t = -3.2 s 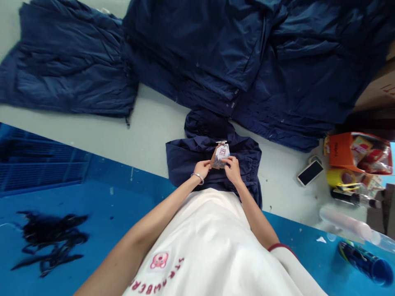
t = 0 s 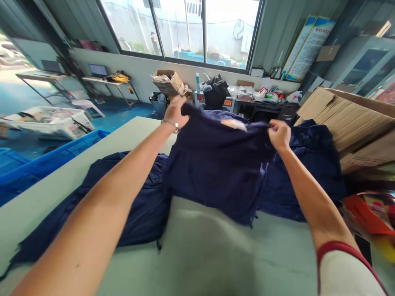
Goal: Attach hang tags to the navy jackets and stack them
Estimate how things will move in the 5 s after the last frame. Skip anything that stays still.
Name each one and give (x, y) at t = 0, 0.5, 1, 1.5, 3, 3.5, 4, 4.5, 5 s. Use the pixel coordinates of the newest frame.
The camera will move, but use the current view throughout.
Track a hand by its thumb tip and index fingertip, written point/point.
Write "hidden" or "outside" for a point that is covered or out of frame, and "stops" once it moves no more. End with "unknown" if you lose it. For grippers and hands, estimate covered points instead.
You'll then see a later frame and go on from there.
navy hooded jacket: (114, 201) (114, 201) (114, 201) (117, 206) (206, 280) (244, 290) (245, 286) (263, 282) (255, 276)
left hand: (188, 119)/(187, 111) (176, 164)/(176, 157) (153, 207)/(153, 204) (145, 231)/(145, 231) (193, 273)/(181, 261) (239, 282)/(225, 266) (256, 294)/(244, 271) outside outside/(256, 295)
right hand: (268, 132)/(267, 133) (238, 169)/(235, 167) (210, 193)/(207, 194) unknown

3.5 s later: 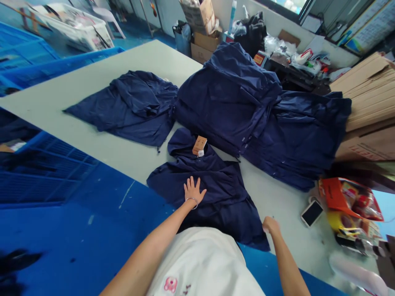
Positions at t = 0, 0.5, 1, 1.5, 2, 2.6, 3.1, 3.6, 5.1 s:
navy hooded jacket: (207, 193) (212, 196) (226, 195) (220, 184) (225, 181) (229, 187) (233, 187) stops
left hand: (205, 188)/(198, 177) (214, 197)/(211, 185) (215, 210)/(219, 201) (211, 202)/(214, 198) (217, 176)/(223, 174) (228, 183)/(233, 178) (232, 182)/(234, 182) (229, 179)/(229, 179) (228, 184)/(230, 184)
right hand: (264, 219)/(263, 219) (237, 193)/(239, 182) (248, 193)/(248, 193) (227, 170)/(227, 171) (233, 174)/(232, 173) (233, 186)/(234, 182) (234, 187)/(236, 180) (234, 187)/(235, 179) (232, 187)/(233, 182)

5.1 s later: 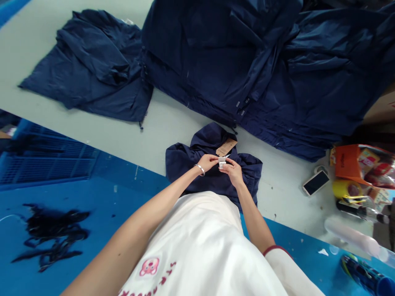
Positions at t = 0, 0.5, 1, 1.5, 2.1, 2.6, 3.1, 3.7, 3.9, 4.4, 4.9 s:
left hand: (220, 161)/(222, 160) (220, 162)/(222, 160) (219, 158)/(221, 159) (219, 155)/(219, 157) (219, 155)/(220, 157) (219, 155)/(220, 156) (211, 163)/(222, 159) (205, 153)/(210, 153) (205, 151)/(214, 158) (216, 170)/(215, 166) (214, 168)/(212, 166)
right hand: (222, 165)/(225, 159) (223, 165)/(225, 159) (223, 161)/(224, 157) (223, 163)/(225, 157) (223, 163)/(225, 157) (224, 162)/(226, 156) (224, 146)/(225, 146) (228, 146)/(226, 144) (229, 159)/(225, 156) (225, 167)/(228, 159) (234, 157)/(227, 162)

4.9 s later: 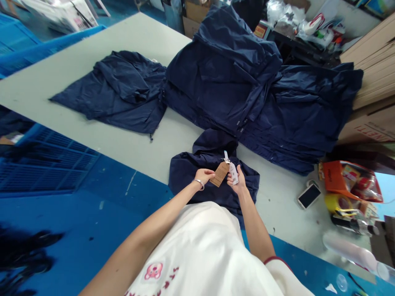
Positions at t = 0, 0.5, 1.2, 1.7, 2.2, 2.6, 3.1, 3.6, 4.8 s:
navy hooded jacket: (214, 179) (214, 179) (214, 179) (214, 179) (213, 184) (211, 183) (208, 185) (199, 180) (209, 78)
left hand: (217, 176)/(215, 174) (216, 172)/(213, 170) (216, 171)/(217, 169) (220, 186)/(226, 184) (188, 167)/(192, 156) (183, 172)/(185, 161) (180, 171)/(185, 161) (166, 164)/(170, 164) (203, 48)/(208, 34)
right hand: (236, 166)/(229, 170) (240, 166)/(230, 166) (235, 166)/(227, 168) (230, 168)/(223, 168) (239, 174)/(244, 165) (235, 185)/(238, 172) (235, 182)/(234, 180) (223, 172)/(220, 172) (242, 61)/(247, 53)

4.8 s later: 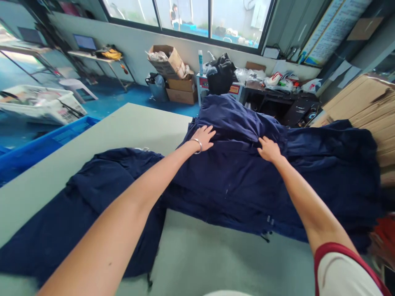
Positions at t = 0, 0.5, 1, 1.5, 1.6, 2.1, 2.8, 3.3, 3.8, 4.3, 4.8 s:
navy hooded jacket: (225, 169) (235, 165) stops
navy jacket: (99, 210) (99, 210) (99, 210) (99, 242) (108, 259) outside outside outside outside outside outside
left hand: (214, 143)/(216, 129) (172, 172)/(173, 162) (120, 255)/(122, 246) (135, 290)/(142, 284) (142, 294)/(151, 286) (167, 292)/(154, 281) outside/(261, 288) outside outside outside outside
right hand: (259, 147)/(261, 137) (232, 164)/(226, 159) (152, 247)/(162, 242) unknown

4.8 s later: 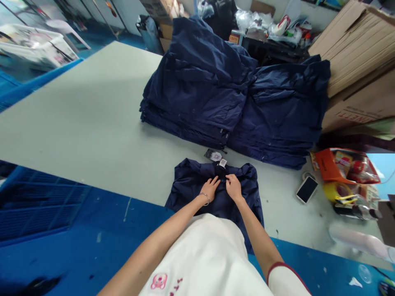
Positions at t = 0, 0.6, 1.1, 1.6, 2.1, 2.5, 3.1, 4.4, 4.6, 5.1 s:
left hand: (214, 192)/(222, 180) (212, 192)/(220, 180) (213, 183)/(219, 178) (216, 186)/(222, 182) (219, 184)/(222, 184) (218, 179)/(220, 180) (218, 179)/(219, 180) (217, 186)/(220, 183) (219, 186)/(220, 183) (218, 180)/(219, 183)
right hand: (228, 180)/(224, 176) (221, 163)/(221, 163) (222, 185)/(222, 180) (223, 186)/(221, 183) (224, 183)/(221, 183) (221, 189)/(225, 182) (221, 190)/(226, 186) (222, 187)/(227, 188) stops

